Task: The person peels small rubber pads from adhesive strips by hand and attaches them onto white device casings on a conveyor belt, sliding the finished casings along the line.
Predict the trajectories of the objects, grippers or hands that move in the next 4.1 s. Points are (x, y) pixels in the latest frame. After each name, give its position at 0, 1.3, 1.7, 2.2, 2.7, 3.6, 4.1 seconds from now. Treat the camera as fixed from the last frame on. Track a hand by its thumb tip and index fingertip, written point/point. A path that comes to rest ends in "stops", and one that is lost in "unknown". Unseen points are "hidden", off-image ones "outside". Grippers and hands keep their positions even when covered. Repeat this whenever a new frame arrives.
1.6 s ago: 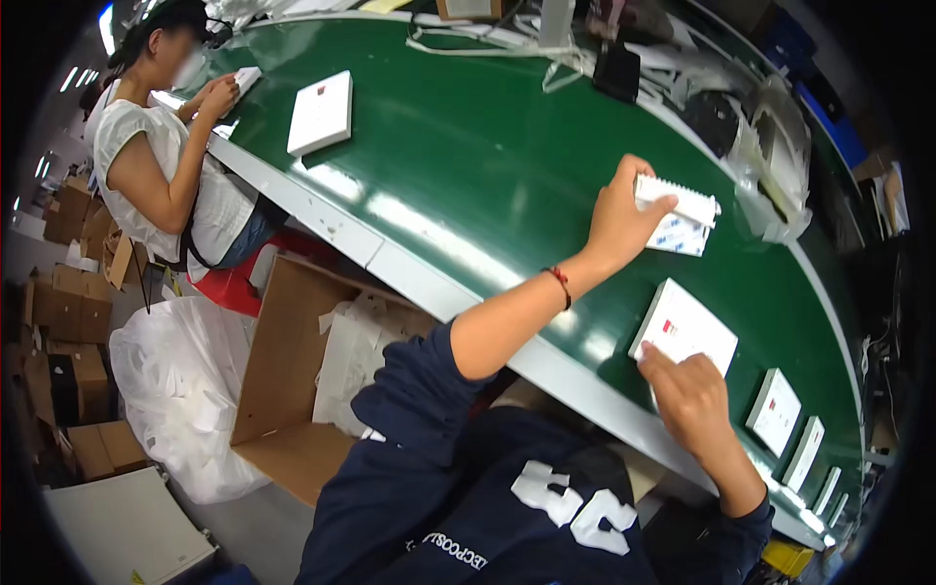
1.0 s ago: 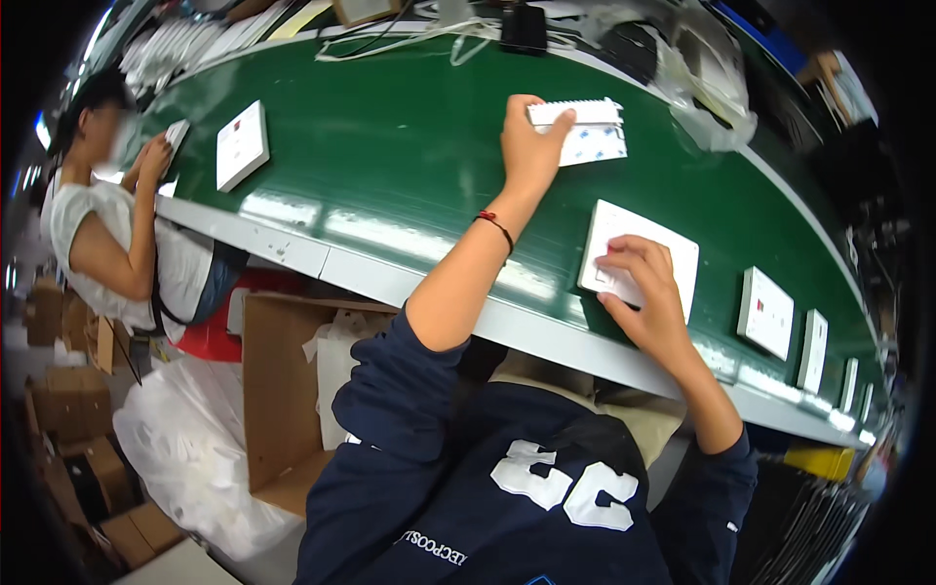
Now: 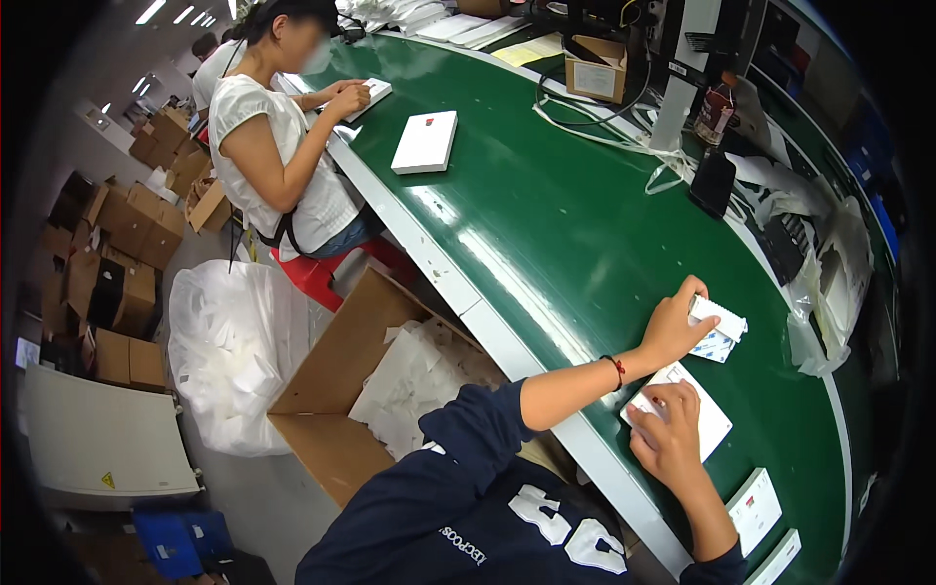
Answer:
white adhesive strip of rubber pads: (718, 328) (720, 355) (705, 383) (761, 453) (734, 415) (715, 446) (728, 410)
white device casing: (680, 412) (721, 498) stops
white device casing: (753, 510) (753, 510) (745, 512) (753, 519) (775, 525) (767, 524) (767, 524)
left hand: (707, 323)/(700, 299) (713, 352)/(707, 327) (694, 372)/(686, 351) (753, 447)/(753, 425) (726, 410)/(733, 378) (706, 442)/(723, 409) (727, 402)/(725, 363)
right hand: (640, 429)/(633, 405) (708, 477)/(737, 437) (735, 500)/(754, 473) (744, 519)/(771, 494) (751, 513)/(776, 489) (758, 496)/(758, 496) (755, 496)/(755, 496)

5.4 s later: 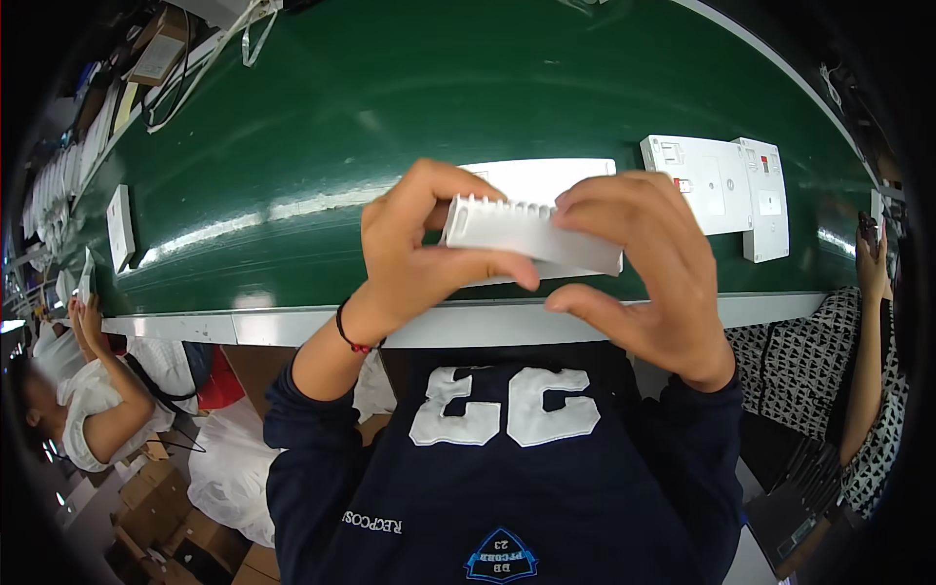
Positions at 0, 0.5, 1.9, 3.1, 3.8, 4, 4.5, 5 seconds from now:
white adhesive strip of rubber pads: (526, 237) (574, 340) (620, 394) (656, 380) (661, 388) (668, 386) (685, 381) (711, 364)
white device casing: (544, 187) (544, 187) (544, 187) (552, 215) (579, 213) stops
white device casing: (698, 183) (698, 183) (698, 183) (698, 183) (698, 183) (698, 183) (725, 204) (788, 233)
white device casing: (765, 199) (765, 199) (765, 199) (765, 199) (788, 206) (810, 216) (837, 238) (837, 238)
left hand: (540, 268)/(493, 202) (599, 367)/(586, 315) (612, 415)/(607, 374) (642, 402)/(638, 362) (646, 409)/(641, 368) unknown
right hand: (564, 278)/(572, 222) (606, 322)/(614, 310) (622, 258)/(628, 259) (630, 284)/(615, 248) (799, 249)/(800, 179) (821, 253)/(812, 188) (738, 242)/(736, 167) (743, 364)/(746, 329)

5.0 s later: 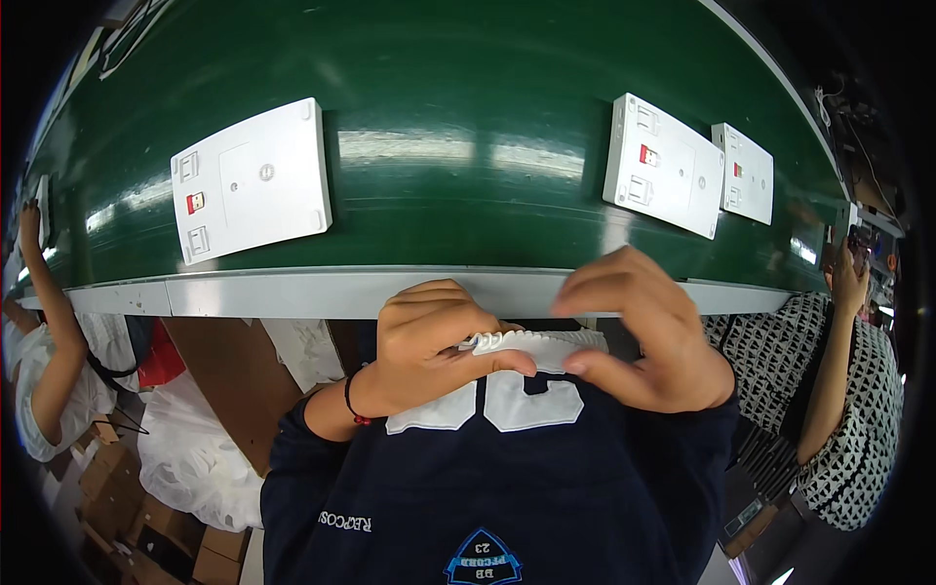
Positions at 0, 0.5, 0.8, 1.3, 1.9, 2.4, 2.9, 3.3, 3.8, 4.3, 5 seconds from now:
white adhesive strip of rubber pads: (535, 348) (550, 336) (561, 355) (578, 358) (596, 358) (607, 359) (609, 361) (612, 362) (635, 356) (626, 350) (626, 337)
white device casing: (665, 165) (665, 165) (665, 165) (665, 165) (665, 165) (665, 165) (665, 165) (665, 165) (640, 151) (635, 160) (635, 160)
small white rubber pad: hidden hidden (640, 47) (612, 33) (600, 25) (606, 44) hidden hidden hidden hidden hidden
left hand: (530, 375)/(501, 338) (557, 370)/(524, 341) (546, 363)/(524, 327) (565, 376)/(551, 336) (577, 383)/(571, 339) (591, 377)/(578, 336) (595, 377)/(580, 338) (603, 378)/(583, 341) (625, 371)/(604, 334) (613, 365)/(586, 338) (632, 356)/(600, 339)
right hand: (568, 355)/(565, 305) (579, 373)/(582, 374) (660, 110)/(647, 58) (636, 95)/(618, 38) (632, 102)/(610, 41) (630, 135)/(615, 87) (605, 175)/(612, 182) (587, 176)/(594, 183) (596, 211)/(581, 188) (647, 240)/(640, 196) (653, 334)/(655, 327)

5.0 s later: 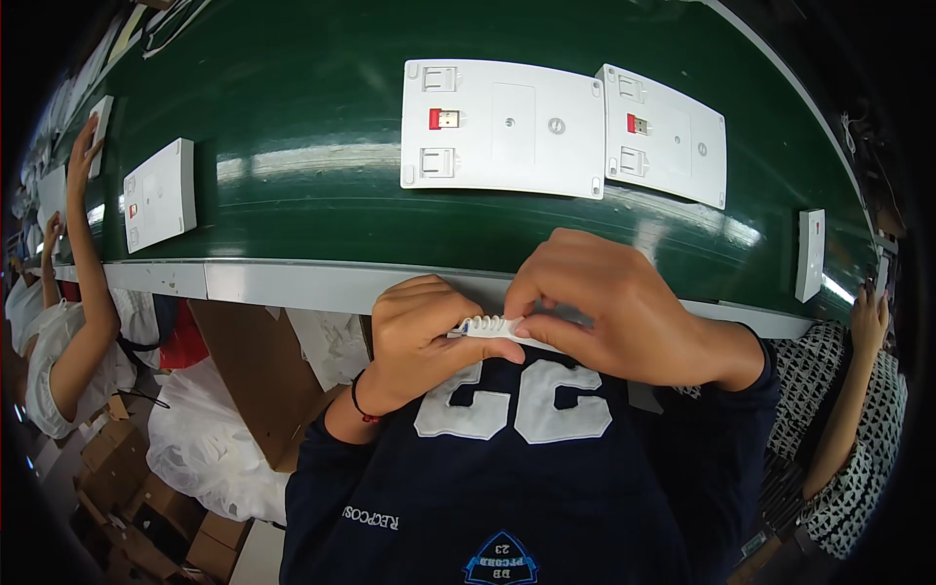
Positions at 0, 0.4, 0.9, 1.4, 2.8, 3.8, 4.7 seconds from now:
white adhesive strip of rubber pads: (500, 331) (525, 332) (541, 339) (557, 344) (584, 338) (611, 351) (665, 338)
white device casing: (503, 127) (503, 127) (503, 127) (503, 127) (448, 137) (514, 132) (514, 132)
white device casing: (665, 136) (665, 136) (665, 136) (665, 136) (665, 136) (741, 212) (724, 194)
small white rubber pad: hidden (591, 20) (549, 12) (557, 13) hidden hidden hidden
left hand: (521, 355)/(474, 331) (513, 353)/(482, 312) (527, 361)/(500, 317) (541, 366)/(515, 323) (569, 354)/(539, 319) (606, 365)/(563, 325) (663, 351)/(627, 337)
right hand: (534, 328)/(526, 319) (626, 102)/(601, 39) (599, 92)/(568, 32) (607, 116)/(573, 73) (543, 188)/(537, 180) (726, 240)/(731, 177) (711, 347)/(720, 348)

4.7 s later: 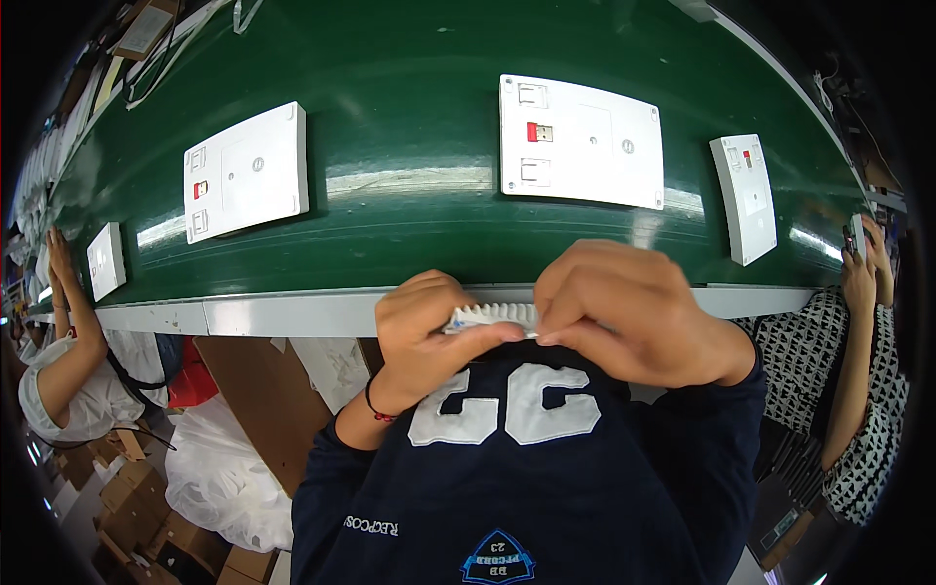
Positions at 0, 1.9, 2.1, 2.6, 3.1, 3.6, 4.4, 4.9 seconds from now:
white adhesive strip of rubber pads: (497, 319) hidden (475, 346) (514, 358) (542, 363) (559, 348) (587, 323) (592, 322)
right hand: (553, 322)/(559, 322) (494, 173)/(476, 131) (489, 173)/(475, 133) (494, 175)/(483, 133) (493, 169)/(469, 133) (476, 180)/(417, 173) (642, 310)/(632, 297) (647, 309)/(648, 304)

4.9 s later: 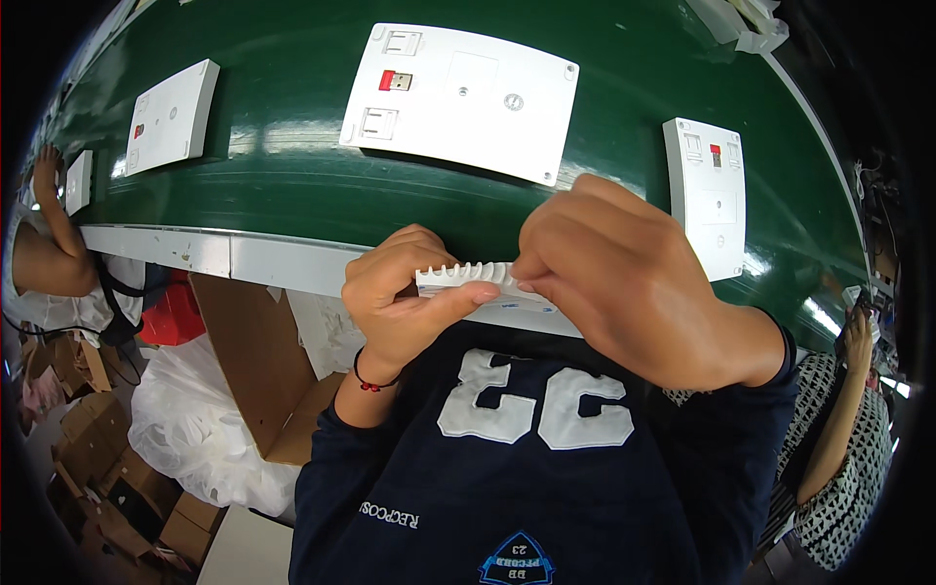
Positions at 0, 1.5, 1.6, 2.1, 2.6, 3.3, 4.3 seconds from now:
white adhesive strip of rubber pads: (480, 282) (545, 297) (539, 293) (492, 292) (479, 294) (499, 305) hidden
white device casing: (461, 101) (461, 101) (461, 101) (461, 101) (279, 85) (240, 102) (200, 109)
small white rubber pad: hidden (518, 17) (505, 8) outside (400, 0) (317, 134) hidden
left hand: (500, 290)/(450, 276) (529, 298)/(489, 289) (525, 300)/(485, 288) (481, 300)/(433, 289) (473, 303)/(420, 295) (490, 311)/(446, 290) unknown
right hand: (543, 278)/(536, 267) (531, 64)/(537, 70) (522, 57)/(524, 64) (443, 16)/(447, 23) (451, 56)/(404, 30) (323, 117)/(306, 95) (274, 127)/(243, 117)

